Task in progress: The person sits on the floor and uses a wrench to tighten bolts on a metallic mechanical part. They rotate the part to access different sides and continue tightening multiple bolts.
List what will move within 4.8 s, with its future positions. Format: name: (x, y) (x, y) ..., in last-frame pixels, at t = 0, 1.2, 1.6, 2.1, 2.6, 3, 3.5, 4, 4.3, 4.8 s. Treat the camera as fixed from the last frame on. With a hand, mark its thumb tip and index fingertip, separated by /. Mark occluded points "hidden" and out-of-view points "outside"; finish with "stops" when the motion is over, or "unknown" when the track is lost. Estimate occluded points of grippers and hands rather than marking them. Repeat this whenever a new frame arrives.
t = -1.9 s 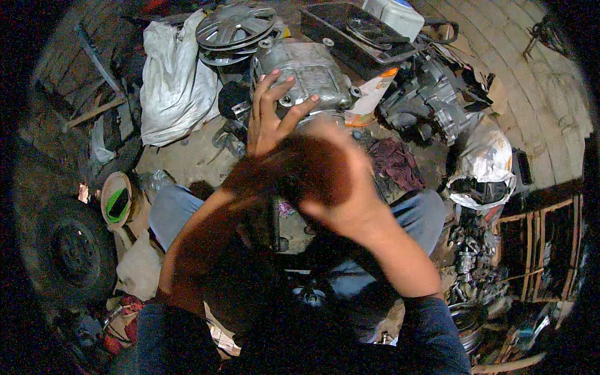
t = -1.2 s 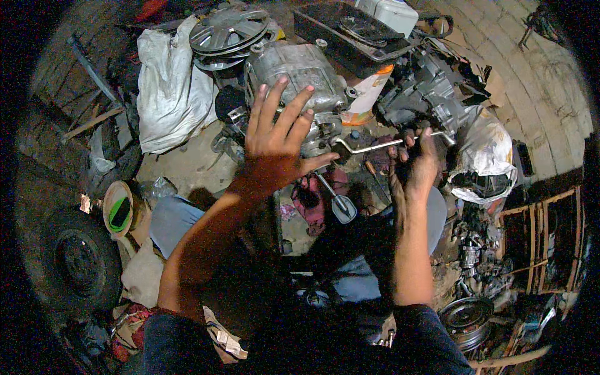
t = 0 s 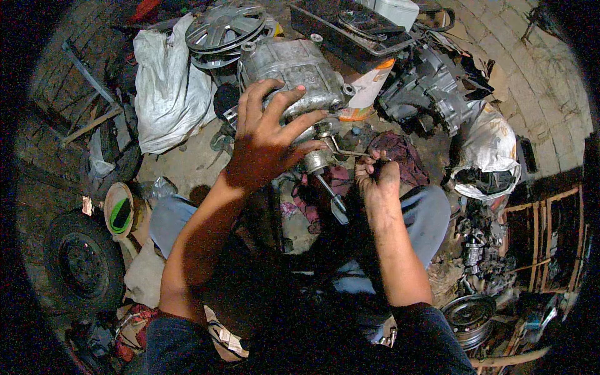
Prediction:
silver offset ring wrench: (358, 155) (260, 188) (263, 228) (397, 141) (370, 146) (383, 127) (259, 197) (364, 164) (413, 148) (381, 151)
left hand: (318, 144)/(319, 112) (320, 138)/(317, 107) (318, 143)/(319, 114) (323, 155)/(318, 115) (321, 140)/(316, 116) (317, 142)/(317, 117) (309, 144)/(317, 116) (307, 146)/(315, 120) (310, 142)/(322, 129) (295, 145)/(311, 127)
right hand: (379, 152)/(380, 151) (268, 188)/(261, 171) (251, 253)/(242, 239) (437, 126)/(421, 130) (400, 136)/(390, 137) (416, 103)/(406, 106) (265, 212)/(250, 195) (292, 218)/(293, 195) (447, 135)/(441, 130) (425, 128)/(412, 124)

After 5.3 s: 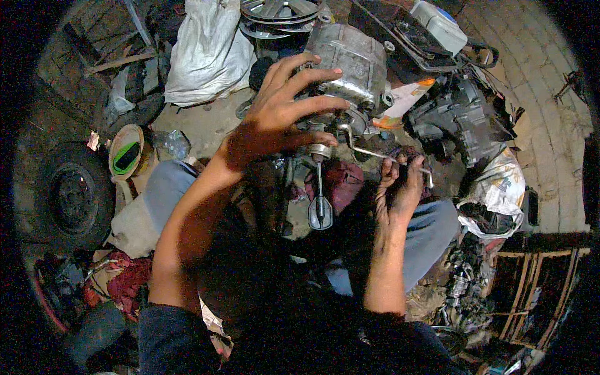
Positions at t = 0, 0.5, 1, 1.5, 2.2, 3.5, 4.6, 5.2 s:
silver offset ring wrench: (384, 157) (369, 166) (362, 167) (385, 157) (272, 134) (386, 156) (288, 240) (405, 156)
left hand: (331, 139)/(344, 105) (331, 133)/(341, 110) (330, 129)/(340, 112) (333, 129)/(344, 101) (310, 137)/(298, 68) (331, 112)/(332, 76) (317, 102)/(321, 62) (335, 100)/(342, 74)
right hand: (421, 157)/(409, 156) (399, 174)/(386, 170) (389, 172)/(378, 167) (421, 160)/(408, 158) (256, 135)/(253, 126) (422, 169)/(412, 168) (291, 177)/(296, 173) (452, 162)/(435, 164)

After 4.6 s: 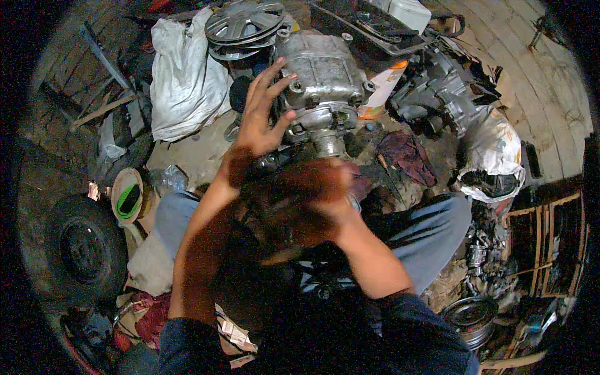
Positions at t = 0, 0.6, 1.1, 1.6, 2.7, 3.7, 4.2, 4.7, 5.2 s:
silver offset ring wrench: (298, 246) (393, 142) (397, 128) (289, 166) (390, 138) (311, 214) (408, 132) (397, 139) (348, 165)
left hand: (297, 111)/(292, 74) (314, 106)/(314, 80) (311, 104)/(312, 77) (301, 107)/(304, 72) stops
right hand: (288, 187)/(292, 182) (439, 138)/(423, 143) (461, 107)/(433, 123) (258, 188)/(257, 174) (428, 136)/(418, 140) (300, 241)/(301, 232) (467, 110)/(441, 128) (447, 138)/(426, 139) (393, 128)/(373, 124)

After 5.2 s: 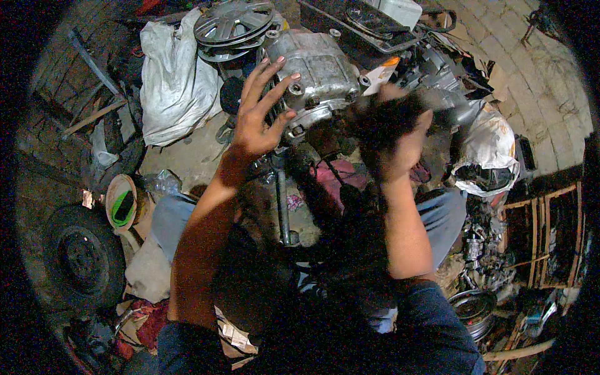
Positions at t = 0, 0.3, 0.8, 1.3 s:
silver offset ring wrench: (340, 167) (305, 187) (408, 144) (391, 136)
right hand: (388, 134)/(366, 129) (286, 229)/(282, 216) (456, 128)/(425, 147) (433, 128)/(417, 138)

